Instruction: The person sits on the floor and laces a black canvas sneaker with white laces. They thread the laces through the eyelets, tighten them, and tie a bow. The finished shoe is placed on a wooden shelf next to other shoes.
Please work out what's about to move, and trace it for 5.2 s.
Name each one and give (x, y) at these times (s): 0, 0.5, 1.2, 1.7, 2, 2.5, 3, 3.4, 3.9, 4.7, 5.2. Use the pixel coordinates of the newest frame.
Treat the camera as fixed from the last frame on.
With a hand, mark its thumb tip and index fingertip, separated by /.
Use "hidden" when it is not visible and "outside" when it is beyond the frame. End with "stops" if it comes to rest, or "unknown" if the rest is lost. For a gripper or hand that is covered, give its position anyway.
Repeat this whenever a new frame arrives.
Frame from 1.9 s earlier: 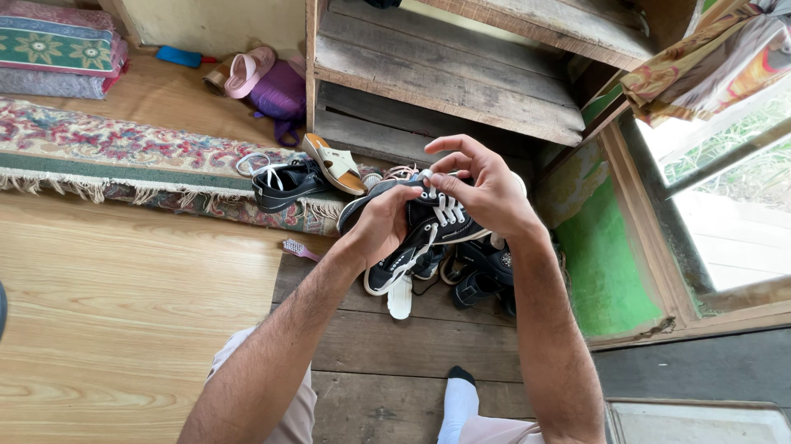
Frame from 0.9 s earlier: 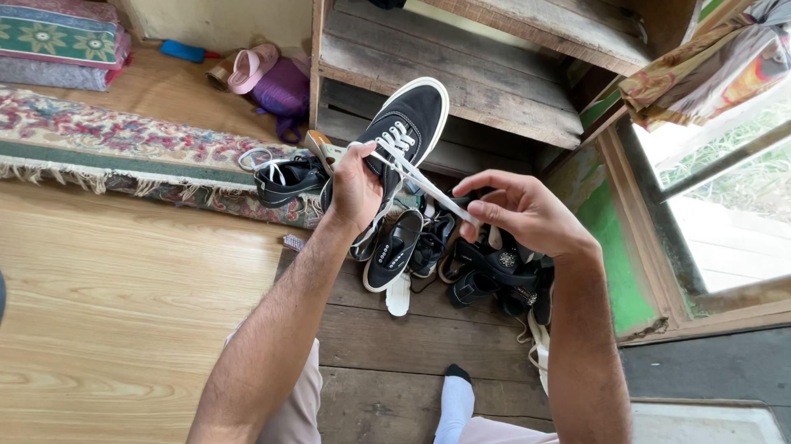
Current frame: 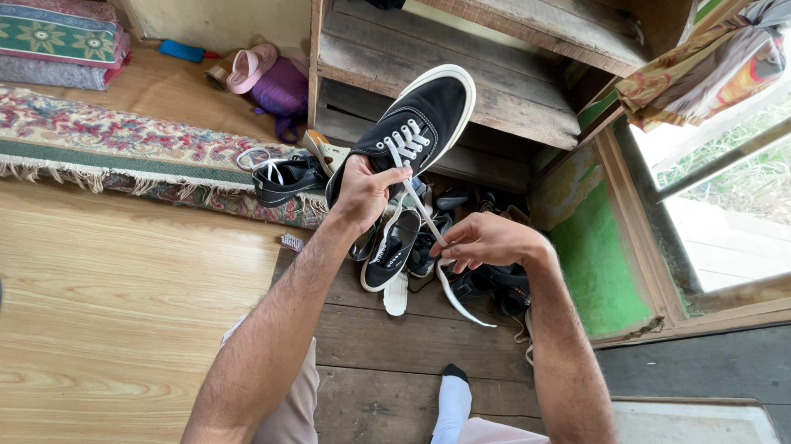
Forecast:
black canvas sneaker with white sole: (408, 136) (424, 149) (421, 167) (409, 173) (407, 171) (428, 196) (429, 193) (445, 211) (465, 255) (509, 302) (505, 292)
white shoelace: (424, 216) (421, 226) (435, 223) (452, 212) (467, 180) (482, 187) (462, 184) (476, 186) (505, 204) (540, 256) (529, 297)
left hand: (408, 171)/(408, 156) (420, 184)/(427, 166) (423, 194)/(428, 180) (417, 193)/(421, 179) (415, 193)/(419, 180) (444, 185)/(432, 207) (461, 210)/(456, 206) (462, 227)/(460, 219) (462, 269)/(445, 258) (505, 307)/(514, 296) (537, 288)/(531, 285)
right hand: (444, 254)/(434, 253) (440, 256)/(432, 255) (452, 238)/(446, 249) (473, 206)/(472, 226) (487, 166)/(482, 187) (508, 138)/(488, 154) (483, 153)/(472, 156) (515, 140)/(503, 143) (579, 142)/(566, 138) (614, 180)/(601, 175) (553, 315)/(553, 305)

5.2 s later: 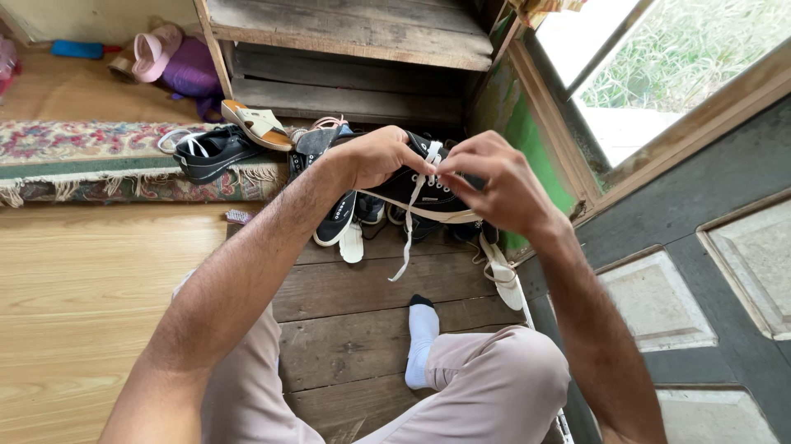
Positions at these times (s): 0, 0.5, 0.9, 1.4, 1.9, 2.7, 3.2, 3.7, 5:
black canvas sneaker with white sole: (408, 183) (421, 181) (444, 192) (451, 173) (500, 141) (489, 144) (490, 147) (492, 149) (470, 158)
white shoelace: (424, 178) (436, 192) (450, 190) (455, 173) (502, 148) (487, 151) (483, 155) (482, 157) (463, 152)
left hand: (432, 170)/(429, 171) (455, 171)/(455, 172) (473, 153)/(453, 181) (485, 155)/(455, 151) (486, 124)/(468, 116) (468, 127)/(466, 142) (470, 130)/(477, 137) (476, 135)/(487, 129) (460, 121)/(458, 127)
right hand: (442, 185)/(439, 175) (454, 199)/(445, 192) (484, 179)/(485, 177) (489, 180)/(485, 172) (531, 163)/(529, 157) (511, 169)/(508, 165) (501, 136)/(501, 130) (491, 136)/(498, 138) (472, 132)/(469, 134)

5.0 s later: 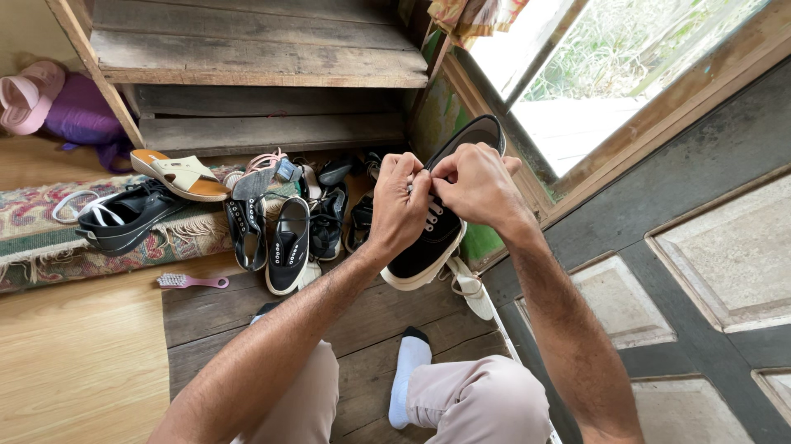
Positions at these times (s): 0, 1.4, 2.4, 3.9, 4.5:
black canvas sneaker with white sole: (439, 210) (424, 174) (448, 187) (470, 186) (489, 191)
white shoelace: (430, 203) (418, 168) (433, 182) (453, 191) (439, 177)
left hand: (423, 173)/(421, 178) (393, 144)/(393, 154) (387, 163)/(386, 162) (445, 191)/(434, 184) (357, 158)/(359, 157)
right hand: (436, 183)/(433, 184) (465, 143)/(422, 150) (488, 153)/(449, 163) (507, 150)/(472, 162) (527, 151)/(496, 155)

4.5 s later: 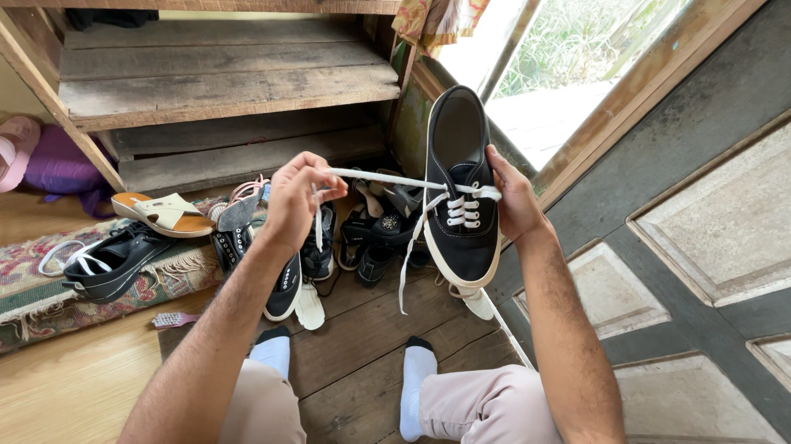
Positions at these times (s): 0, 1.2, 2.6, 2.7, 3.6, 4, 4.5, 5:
black canvas sneaker with white sole: (461, 191) (430, 221) (431, 226) (430, 226) (427, 242) (424, 239) (430, 231) (429, 228)
white shoelace: (408, 184) (408, 244) (419, 229) (418, 230) (414, 247) (414, 248) (422, 233) (414, 228)
left hand: (324, 175)/(325, 174) (419, 229)/(418, 221) (408, 226)/(398, 221) (407, 223)/(399, 219) (409, 241)/(407, 234) (412, 225)/(408, 227) (406, 231)/(396, 227) (389, 227)/(383, 219)
right hand: (493, 148)/(463, 155) (438, 175)/(424, 192) (445, 180)/(424, 198) (444, 180)/(423, 199) (434, 190)/(414, 209) (437, 190)/(417, 205) (446, 183)/(425, 199) (447, 182)/(424, 198)

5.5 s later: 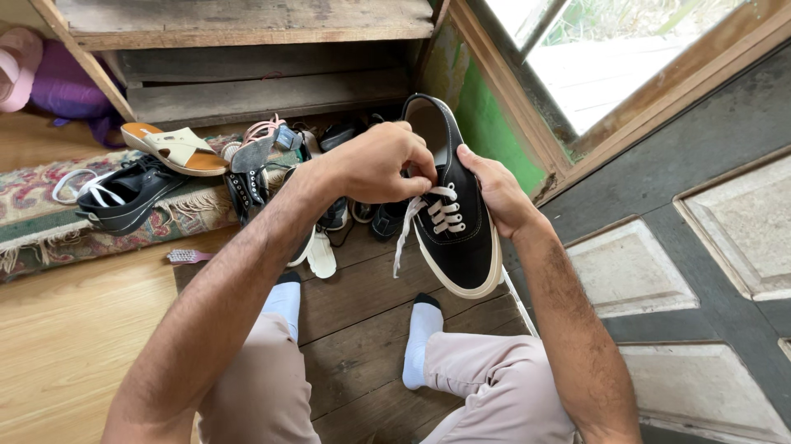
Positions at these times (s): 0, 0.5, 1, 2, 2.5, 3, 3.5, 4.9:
black canvas sneaker with white sole: (451, 203) (442, 209) (457, 180) (452, 184) (448, 192) (451, 202) (423, 185) (369, 130)
white shoelace: (435, 205) (427, 215) (442, 186) (440, 188) (428, 202) (443, 216) (419, 191) (392, 158)
left hand: (423, 185)/(430, 182) (417, 198)/(421, 192) (433, 164)/(432, 157) (417, 188)/(417, 184) (426, 179)/(407, 153) (462, 196)/(439, 176) (423, 150)/(409, 165) (348, 114)/(342, 126)
right hand: (466, 147)/(443, 167) (453, 153)/(431, 177) (486, 128)/(458, 151) (477, 132)/(448, 153) (465, 137)/(439, 159) (460, 148)/(439, 168) (462, 146)/(469, 141) (410, 176)/(402, 182)

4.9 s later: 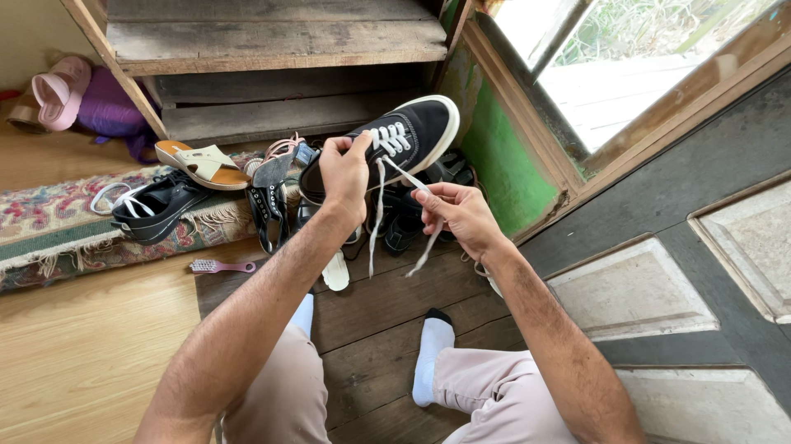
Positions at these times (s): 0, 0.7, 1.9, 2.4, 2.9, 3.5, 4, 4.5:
black canvas sneaker with white sole: (383, 148) (390, 146) (408, 173) (413, 208) (394, 201) (411, 200) (389, 188) (355, 161)
white shoelace: (405, 175) (399, 194) (438, 176) (453, 151) (439, 126) (417, 178) (422, 139) (413, 118)
left hand: (364, 133)/(358, 144) (371, 132)/(364, 139) (427, 177)/(398, 155) (424, 188)/(401, 180) (411, 171)/(407, 164) (423, 161)/(425, 150) (394, 149)/(399, 146) (359, 131)/(357, 127)
right hand: (422, 192)/(414, 197) (424, 182)/(399, 197) (449, 158)/(448, 180) (500, 106)/(497, 128) (470, 104)/(465, 124) (417, 144)/(423, 163) (461, 119)/(468, 145) (501, 100)/(499, 113)

